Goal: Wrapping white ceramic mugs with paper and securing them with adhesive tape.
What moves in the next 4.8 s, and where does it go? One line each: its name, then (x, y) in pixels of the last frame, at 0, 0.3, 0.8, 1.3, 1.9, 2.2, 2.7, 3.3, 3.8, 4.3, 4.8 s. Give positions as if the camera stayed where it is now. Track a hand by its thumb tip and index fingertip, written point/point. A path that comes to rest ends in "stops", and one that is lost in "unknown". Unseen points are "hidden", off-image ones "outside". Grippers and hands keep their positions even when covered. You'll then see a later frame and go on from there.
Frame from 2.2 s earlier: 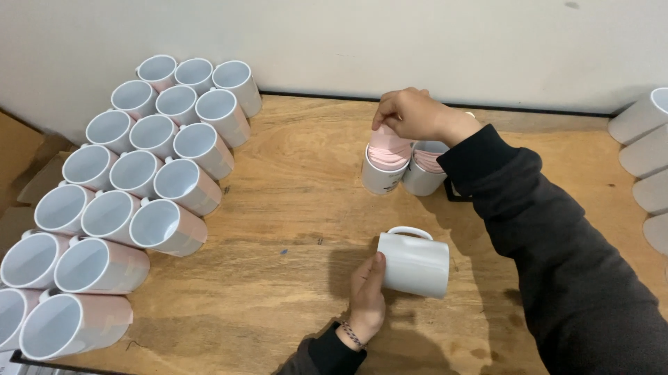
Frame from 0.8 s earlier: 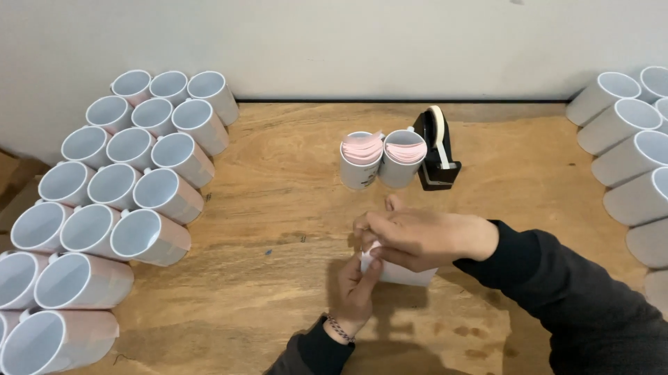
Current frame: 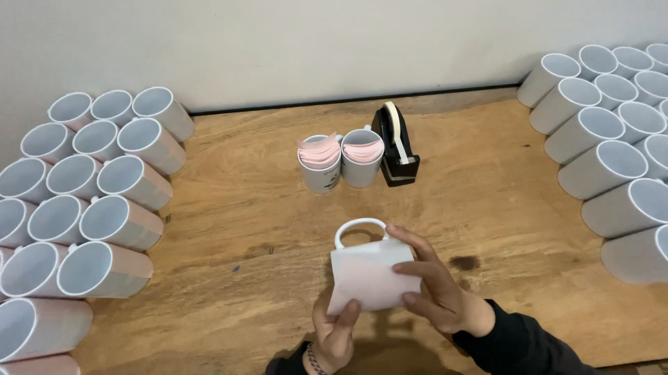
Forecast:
white ceramic mug: (373, 271) (388, 275) (389, 282) (384, 284) stops
pink paper sheet: (373, 279) (388, 289) (391, 306) (386, 306) stops
left hand: (353, 301)/(360, 282) (375, 311)/(387, 316) (377, 303)/(387, 285) (369, 301)/(383, 289) (370, 302)/(382, 286) (369, 302)/(382, 289) (369, 302)/(382, 292) (365, 294)/(381, 288) (365, 294)/(380, 289) (365, 296)/(375, 304) (364, 295)/(376, 301)
right hand: (406, 291)/(397, 267) (422, 286)/(415, 238) (423, 303)/(424, 248) (416, 303)/(415, 257) (417, 307)/(414, 260) (417, 305)/(415, 260) (417, 306)/(416, 260) (416, 302)/(414, 285) stops

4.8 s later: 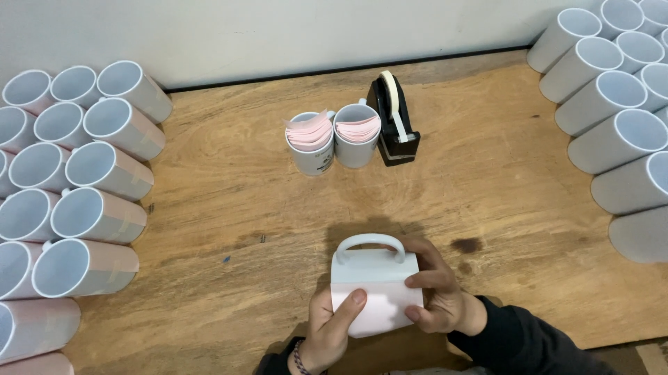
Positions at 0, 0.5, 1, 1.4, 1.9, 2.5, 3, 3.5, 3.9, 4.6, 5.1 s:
pink paper sheet: (378, 307) (372, 301) (372, 302) (372, 302) (372, 303) (380, 304) (377, 306) (375, 306) (376, 310) (367, 303) (371, 292)
piece of adhesive tape: hidden hidden hidden (406, 146) (407, 151) (396, 282) (383, 281) (376, 282) (374, 283) (367, 272) (368, 260)
left hand: (359, 293)/(372, 298) (352, 288)/(367, 280) (352, 288)/(369, 290) (352, 288)/(366, 299) (353, 289)/(367, 297) (363, 293)/(379, 290) (363, 295)/(381, 292) (363, 298)/(374, 310) (363, 299)/(377, 304) (346, 283)/(363, 271) (345, 273)/(363, 257)
right hand: (412, 305)/(409, 284) (426, 144)/(421, 133) (402, 125)/(402, 131) (407, 140)/(408, 145) (408, 148)/(410, 154) (401, 281)/(396, 286) (383, 283)/(381, 284) (382, 287)/(387, 268) (380, 288)/(375, 278) (384, 332)/(396, 264) (387, 323)/(395, 267)

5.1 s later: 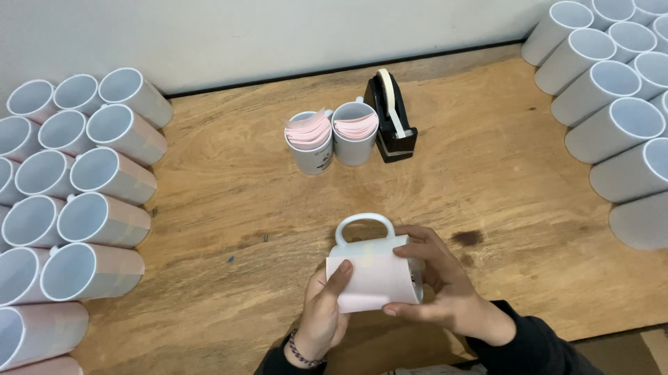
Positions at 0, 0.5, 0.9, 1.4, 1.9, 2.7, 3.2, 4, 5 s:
white ceramic mug: (375, 271) (378, 268) (377, 267) (377, 266) (360, 253) (346, 247) (342, 248) (345, 248) (351, 253)
pink paper sheet: (373, 282) (379, 278) (378, 277) (379, 274) (359, 251) (342, 243) (340, 244) (346, 249) (352, 254)
piece of adhesive tape: (369, 251) (374, 253) (373, 252) (374, 249) hidden hidden hidden (343, 222) (351, 223)
piece of adhesive tape: hidden hidden hidden hidden hidden (404, 141) (404, 145) (376, 278) (368, 289)
left hand: (347, 264)/(365, 250) (375, 300)/(372, 263) (376, 301)/(373, 266) (375, 312)/(365, 261) (359, 287)/(349, 239) (344, 276)/(338, 231) (344, 275)/(337, 230) (358, 282)/(338, 243) (358, 291)/(342, 246)
right hand: (389, 312)/(396, 256) (399, 304)/(404, 247) (400, 303)/(405, 245) (399, 291)/(402, 238) (423, 133)/(420, 127) (404, 137)/(405, 142) (404, 140)/(407, 150) (381, 279)/(380, 281) (375, 291)/(408, 284)

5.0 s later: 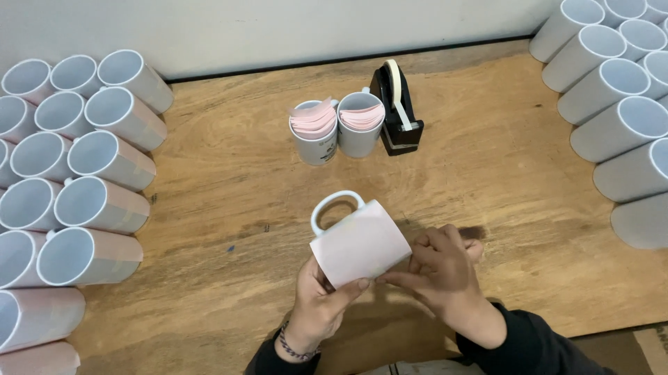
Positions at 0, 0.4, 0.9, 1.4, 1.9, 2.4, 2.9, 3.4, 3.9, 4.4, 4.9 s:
white ceramic mug: (360, 244) (374, 255) (388, 277) (385, 273) (387, 245) (342, 236) (357, 244) stops
pink paper sheet: (361, 245) (375, 257) (388, 288) (384, 272) (378, 217) hidden hidden hidden hidden hidden hidden
pink paper sheet: hidden hidden hidden hidden hidden hidden hidden (360, 115) (360, 114) (358, 114) (394, 199)
piece of adhesive tape: (360, 214) (369, 230) (390, 250) hidden hidden hidden hidden hidden hidden hidden hidden
piece of adhesive tape: (375, 280) (381, 292) (387, 298) (392, 304) (392, 227) hidden hidden hidden hidden hidden hidden
left hand: (366, 281)/(350, 236) (375, 295)/(364, 241) (374, 326)/(383, 276) (368, 305)/(376, 258) (381, 286)/(391, 256) (312, 252)/(328, 221) (327, 246)/(343, 222) (329, 248)/(344, 223) (331, 250)/(345, 225) (331, 253)/(345, 222) (325, 264)/(342, 230)
right hand: (382, 283)/(416, 276) (388, 290)/(380, 284) (442, 305)/(413, 254) (431, 300)/(417, 234) (419, 211)/(391, 218) (400, 178)/(382, 197) (354, 115)/(372, 121) (352, 115)/(353, 118) (354, 108)/(362, 117) (351, 109)/(360, 120) (355, 174)/(356, 182)

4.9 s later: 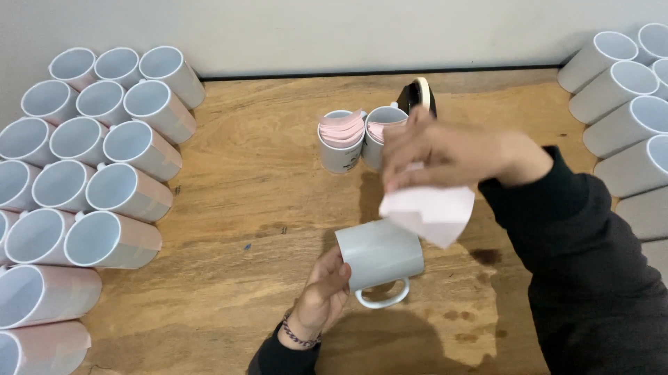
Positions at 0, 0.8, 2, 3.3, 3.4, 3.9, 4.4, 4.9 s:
white ceramic mug: (380, 255) (394, 267) (402, 270) (397, 272) (397, 272) stops
pink paper sheet: (428, 210) (403, 263) (407, 276) (403, 280) (402, 280) stops
left hand: (351, 268)/(368, 236) (379, 289)/(382, 248) (391, 290)/(392, 256) (387, 282)/(388, 257) (388, 280)/(388, 257) stops
right hand: (392, 182)/(391, 191) (428, 292)/(425, 248) (429, 309)/(428, 256) (422, 310)/(426, 253) (422, 309)/(425, 253) (420, 309)/(423, 252) (418, 308)/(420, 252) (443, 297)/(436, 227)

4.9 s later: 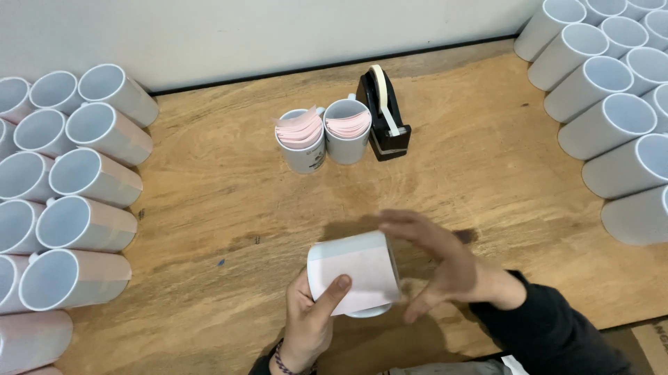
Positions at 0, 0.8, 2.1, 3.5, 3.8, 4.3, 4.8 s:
white ceramic mug: (353, 273) (351, 275) (359, 277) (364, 284) (364, 284) (365, 284) (367, 291)
pink paper sheet: (359, 279) (356, 284) (364, 297) (358, 309) (358, 308) (360, 309) (369, 310)
piece of adhesive tape: hidden (397, 122) (369, 267) (373, 285) (371, 279) (373, 285) (371, 284)
left hand: (346, 279)/(349, 260) (343, 282)/(346, 259) (365, 296)/(368, 279) (371, 312)/(373, 289) (372, 312)/(370, 289) (373, 315)/(370, 293) (364, 314)/(363, 286)
right hand: (403, 293)/(384, 225) (398, 120)/(398, 122) (373, 265)/(370, 267) (374, 294)/(381, 292) (375, 293)/(372, 285) (374, 294)/(370, 278) (387, 324)/(383, 279)

